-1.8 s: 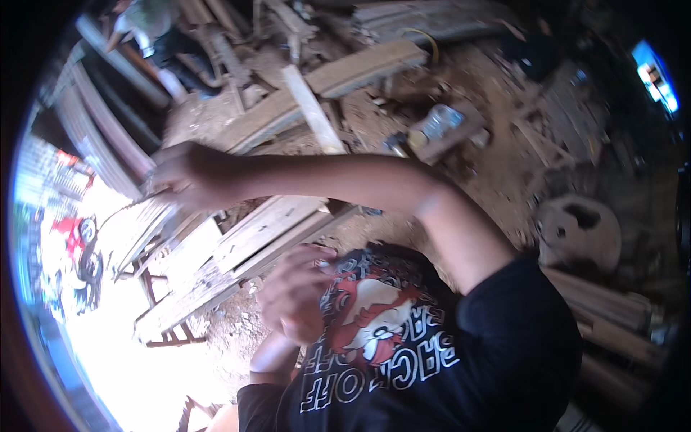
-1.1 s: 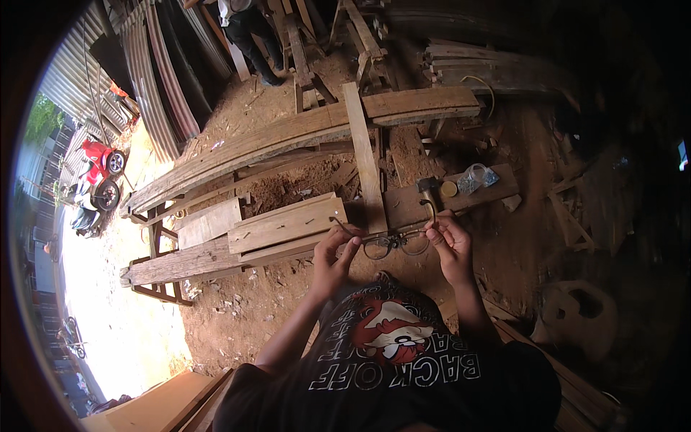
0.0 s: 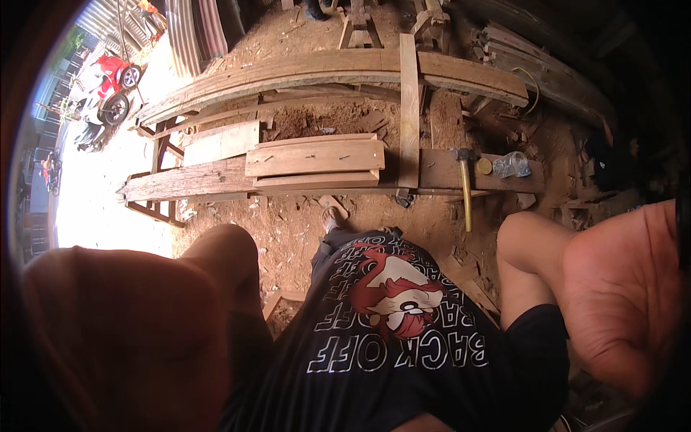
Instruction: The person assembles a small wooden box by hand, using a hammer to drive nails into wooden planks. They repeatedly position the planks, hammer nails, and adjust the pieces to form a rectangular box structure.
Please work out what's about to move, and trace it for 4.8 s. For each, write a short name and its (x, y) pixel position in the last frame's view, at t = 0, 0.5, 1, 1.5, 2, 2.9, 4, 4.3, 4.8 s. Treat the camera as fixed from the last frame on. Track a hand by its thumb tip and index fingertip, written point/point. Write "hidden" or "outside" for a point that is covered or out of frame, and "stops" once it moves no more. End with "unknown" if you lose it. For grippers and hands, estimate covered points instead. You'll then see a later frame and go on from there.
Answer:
left hand: outside/(155, 409) (87, 363)/(82, 323) (260, 171)/(258, 168) (263, 168)/(260, 160) (262, 169)/(259, 163) (252, 165)/(253, 160) (259, 175)/(255, 174) stops

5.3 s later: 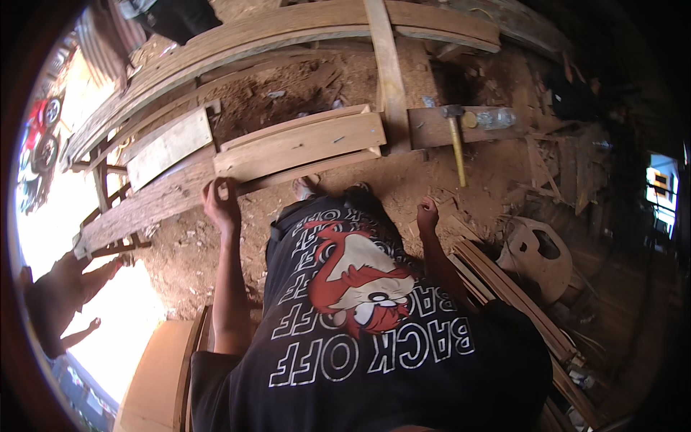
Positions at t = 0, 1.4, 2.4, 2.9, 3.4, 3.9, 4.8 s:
yellow-handled hammer: (457, 140) (447, 131) (319, 175) (298, 173) (276, 180) (271, 176) (270, 174)
left hand: (229, 180)/(224, 179) (225, 174)/(222, 174) (238, 178)/(234, 173) (238, 171)/(234, 166) stops
right hand: (419, 201)/(425, 195) (436, 138)/(437, 136) (329, 223)/(332, 217) (310, 217)/(313, 213) (296, 215)/(301, 209) (295, 207)/(298, 197) (295, 205)/(296, 192)

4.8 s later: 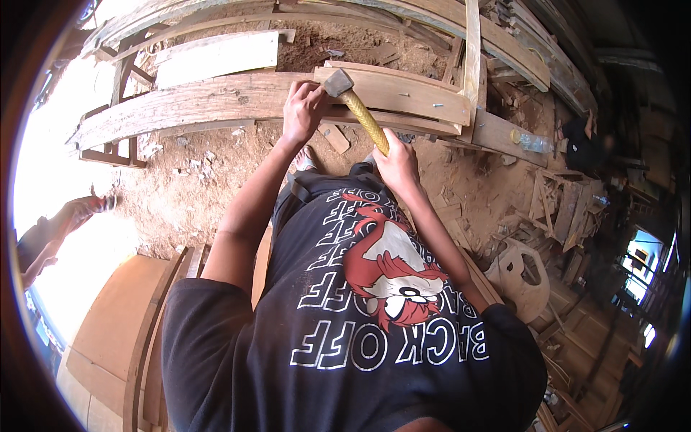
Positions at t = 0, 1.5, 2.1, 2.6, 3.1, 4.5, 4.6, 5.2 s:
yellow-handled hammer: (358, 110) (358, 113) (365, 117) (359, 110) (362, 107) (357, 126) (358, 125) (429, 191)
left hand: (325, 98)/(326, 89) (325, 100)/(326, 90) (324, 100)/(325, 90) (326, 98)/(326, 90) (326, 98)/(326, 89) (321, 104)/(324, 94) (319, 105)/(323, 92) (376, 88)/(385, 79)
right hand: (376, 147)/(380, 136) (376, 150)/(380, 133) (379, 153)/(384, 145) (371, 149)/(377, 139) (373, 150)/(380, 138) (369, 166)/(375, 157) (370, 167)/(376, 157) (414, 219)/(418, 219)

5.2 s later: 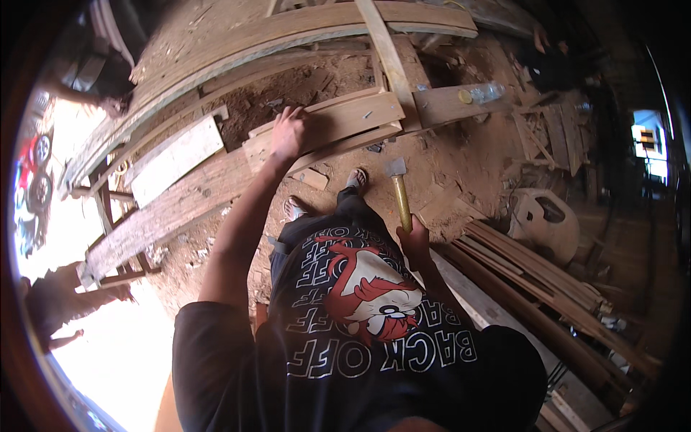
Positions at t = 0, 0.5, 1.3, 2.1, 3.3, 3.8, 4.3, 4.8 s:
yellow-handled hammer: (401, 194) (422, 224) (457, 231) (420, 189) (299, 168) (311, 158) (412, 202) (427, 230)
left hand: (306, 129)/(310, 116) (449, 120)/(449, 117) (487, 88)/(488, 81) (291, 162)/(287, 146) (278, 168)/(257, 133) (275, 167)/(254, 133) (360, 131)/(359, 116) (441, 108)/(435, 103)
right hand: (398, 227)/(403, 225) (416, 250)/(419, 248) (447, 249)/(450, 249) (418, 220)/(421, 217) (322, 198)/(321, 173) (328, 193)/(329, 168) (409, 233)/(413, 216) (421, 255)/(424, 246)

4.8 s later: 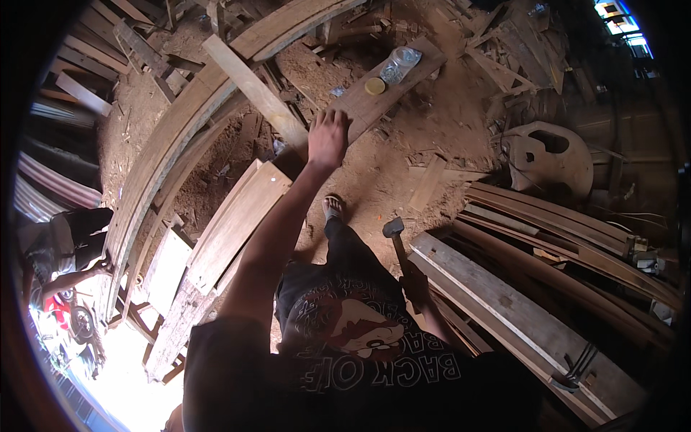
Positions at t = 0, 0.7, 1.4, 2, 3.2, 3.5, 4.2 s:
yellow-handled hammer: (399, 248) (390, 172) (243, 359) (250, 311) (261, 334) (264, 338) (225, 350)
long wooden box assembly: (238, 225) (238, 225) (237, 229) (255, 213) (250, 226) (242, 220) (241, 234)
left hand: (346, 124)/(338, 120) (367, 170)/(352, 164) (227, 343)/(235, 352) (247, 299)/(251, 297) (246, 325)/(241, 312) (250, 330)/(245, 317) (215, 338)/(215, 324)
right hand: (401, 279)/(403, 266) (397, 206)/(399, 183) (266, 253)/(212, 255) (240, 175)/(263, 166) (230, 222)/(231, 207) (222, 203)/(237, 202) (256, 218)/(261, 217)

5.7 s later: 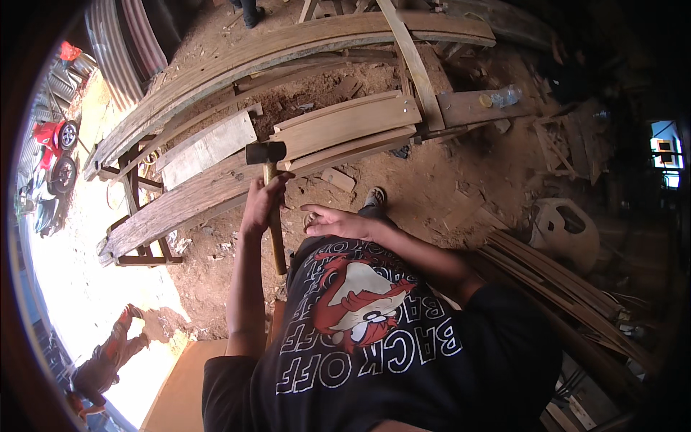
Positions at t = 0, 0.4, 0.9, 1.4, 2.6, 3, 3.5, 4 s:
yellow-handled hammer: (272, 194) (434, 117) (452, 171) (434, 122) (423, 129) (465, 95) (419, 131) (432, 126)
left hand: (284, 174)/(291, 178) (431, 140)/(420, 120) (344, 114)/(331, 101) (355, 112)/(339, 105) (362, 111)/(347, 109) stops
right hand: (308, 232)/(298, 214) (420, 157)/(423, 150) (456, 200)/(458, 199) (443, 154)/(446, 150) (432, 157)/(439, 136) (455, 135)/(464, 118) (428, 161)/(433, 137) (437, 157)/(443, 137)

